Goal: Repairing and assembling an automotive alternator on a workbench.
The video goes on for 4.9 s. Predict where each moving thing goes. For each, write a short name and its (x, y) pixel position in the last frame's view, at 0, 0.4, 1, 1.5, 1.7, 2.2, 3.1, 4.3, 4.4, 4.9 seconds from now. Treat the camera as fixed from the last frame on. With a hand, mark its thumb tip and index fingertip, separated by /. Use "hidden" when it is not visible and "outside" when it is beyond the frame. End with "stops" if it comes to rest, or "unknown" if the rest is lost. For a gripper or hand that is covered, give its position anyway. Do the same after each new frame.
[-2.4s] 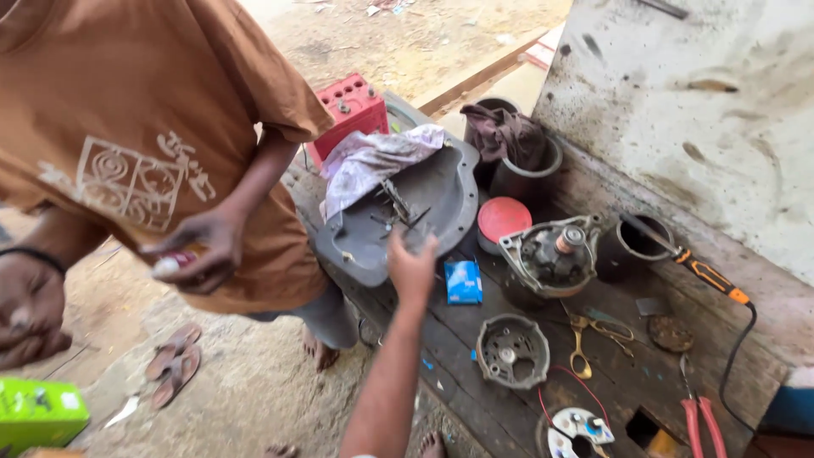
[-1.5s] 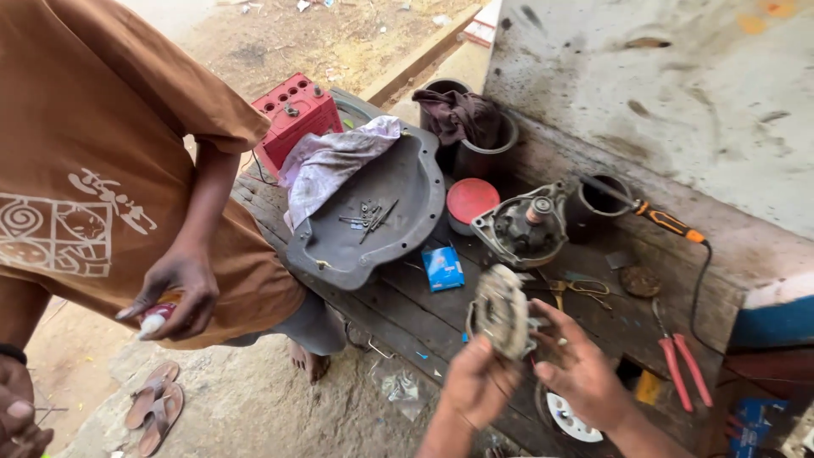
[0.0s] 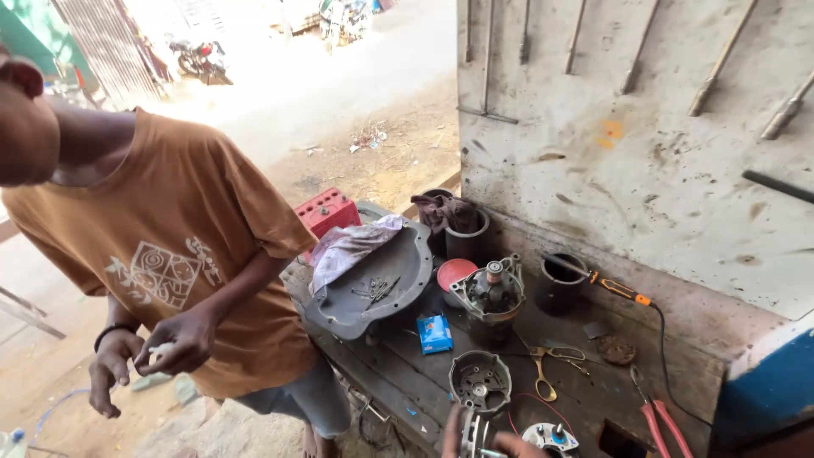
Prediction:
old grey metal rectifier plate: (473, 435) outside outside outside outside outside outside outside stops
right hand: outside/(481, 448) (512, 452)/(509, 443) (526, 441)/(522, 449) (540, 429)/(531, 449) (527, 432)/outside (526, 438)/outside outside outside stops

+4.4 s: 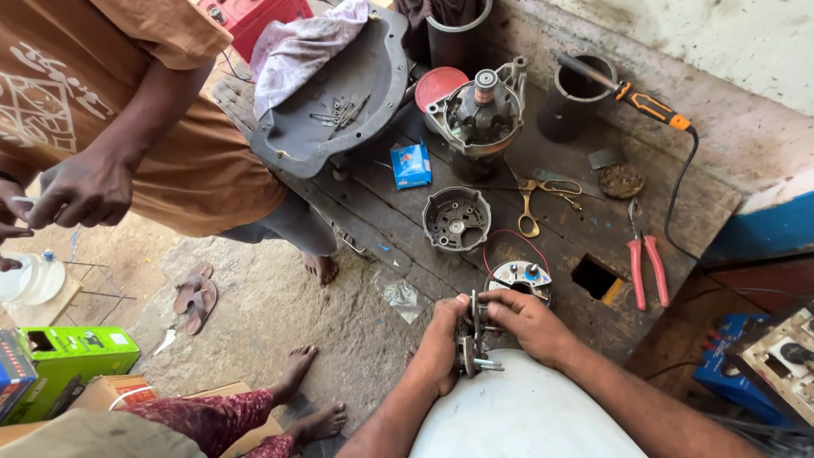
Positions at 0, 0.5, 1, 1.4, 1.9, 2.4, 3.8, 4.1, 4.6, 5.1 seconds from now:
old grey metal rectifier plate: (473, 335) (471, 334) (468, 335) (468, 336) (466, 337) (467, 336) (526, 274) (530, 274) (529, 274) (512, 282)
left hand: (456, 298)/(474, 307) (458, 297)/(482, 314) (455, 298)/(482, 314) (454, 298)/(481, 315) (454, 299)/(477, 315) (456, 298)/(482, 312) (546, 306)/(527, 240) (542, 307)/(535, 232) (541, 309)/(529, 230) (517, 255)/(515, 238)
right hand: (493, 312)/(477, 303) (493, 314)/(477, 300) (494, 314)/(477, 299) (490, 318)/(474, 301) (489, 319)/(472, 303) (498, 305)/(481, 305) (542, 254)/(523, 250) (544, 256)/(527, 249) (539, 256)/(527, 245) (534, 256)/(526, 251)

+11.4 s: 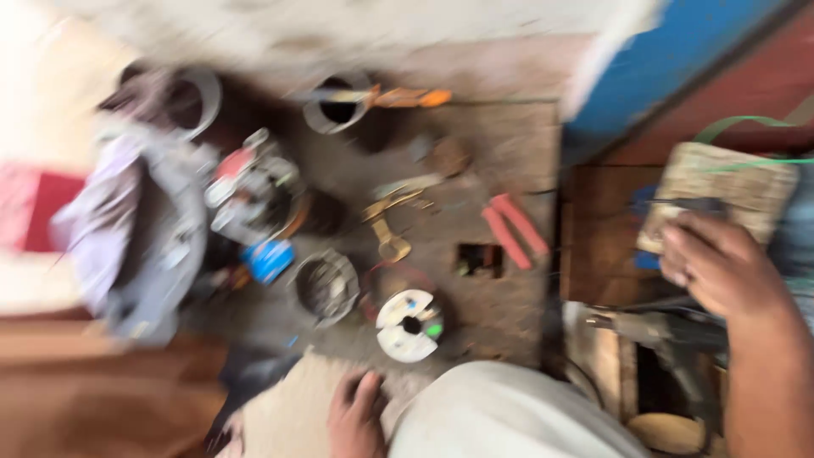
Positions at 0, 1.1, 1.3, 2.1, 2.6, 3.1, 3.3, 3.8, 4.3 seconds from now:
stator ring with white rectifier and red wire: (410, 326) (410, 326) (417, 331) (414, 315) (418, 339) (434, 340) stops
small metal bolt: hidden (474, 343) (484, 352) (465, 334) (455, 339) hidden hidden hidden hidden
left hand: (368, 382)/(368, 375) (397, 382)/(377, 338) (406, 368)/(404, 333) (409, 343)/(401, 314) (403, 357)/(408, 344) (414, 363)/(417, 343) (417, 362)/(419, 343) (418, 356)/(421, 339) (419, 354)/(422, 339)
right hand: (663, 235)/(654, 242) (480, 339)/(470, 338) (489, 352)/(482, 350) (472, 339)/(467, 340) (461, 342)/(459, 346) (440, 344)/(434, 338) (442, 338)/(434, 332) (446, 344)/(435, 336) (452, 343)/(446, 338)

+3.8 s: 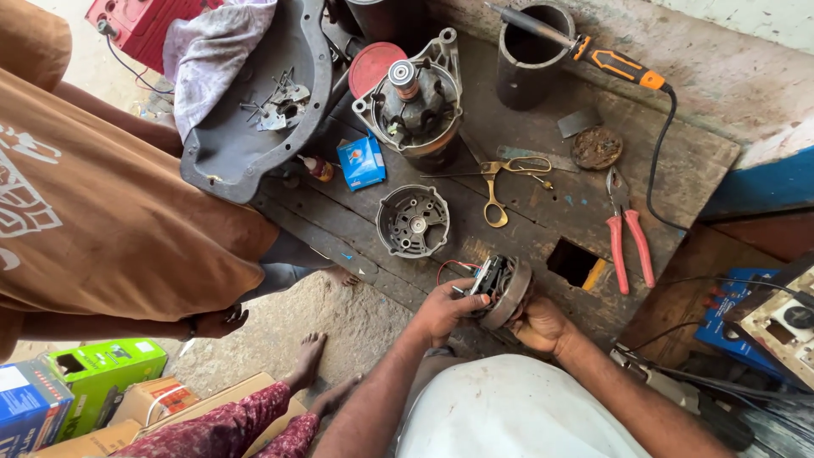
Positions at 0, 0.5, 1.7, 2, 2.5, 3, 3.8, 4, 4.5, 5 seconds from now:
stator ring with white rectifier and red wire: (501, 291) (499, 291) (493, 291) (490, 291) (491, 291) (508, 304) (513, 306) (513, 305) (508, 309) (495, 302)
left hand: (486, 298)/(488, 284) (487, 297)/(488, 285) (483, 304)/(480, 284) (480, 303)/(479, 285) (479, 305)/(474, 285) (500, 331)/(491, 296) (504, 341)/(503, 307) (505, 340)/(500, 305) (497, 332)/(485, 302) (478, 315)/(477, 295)
right hand: (512, 301)/(503, 288) (513, 302)/(508, 295) (509, 303)/(502, 302) (501, 304)/(499, 301) (503, 302)/(497, 299) (519, 316)/(502, 311) (520, 330)/(503, 316) (522, 333)/(503, 316) (521, 315)/(496, 309) (505, 318)/(495, 304)

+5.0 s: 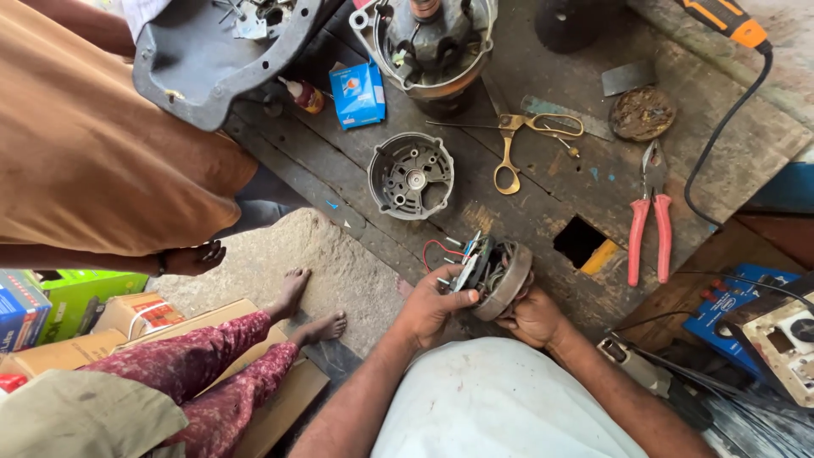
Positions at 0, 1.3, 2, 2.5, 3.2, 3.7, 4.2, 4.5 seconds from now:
stator ring with white rectifier and red wire: (493, 277) (479, 258) (532, 312) (524, 312) (518, 316) (522, 319) (521, 314) (510, 298)
left hand: (476, 294)/(476, 270) (437, 246)/(471, 237) (505, 372)/(490, 304) (493, 368)/(476, 325) (491, 376)/(475, 330) (494, 371)/(479, 321) (468, 336)/(473, 329) (466, 287)/(460, 295)
right hand: (501, 293)/(492, 278) (477, 267)/(469, 264) (555, 322)/(531, 291) (538, 330)/(525, 292) (529, 351)/(518, 294) (524, 351)/(515, 298) (510, 346)/(498, 301) (519, 305)/(500, 279)

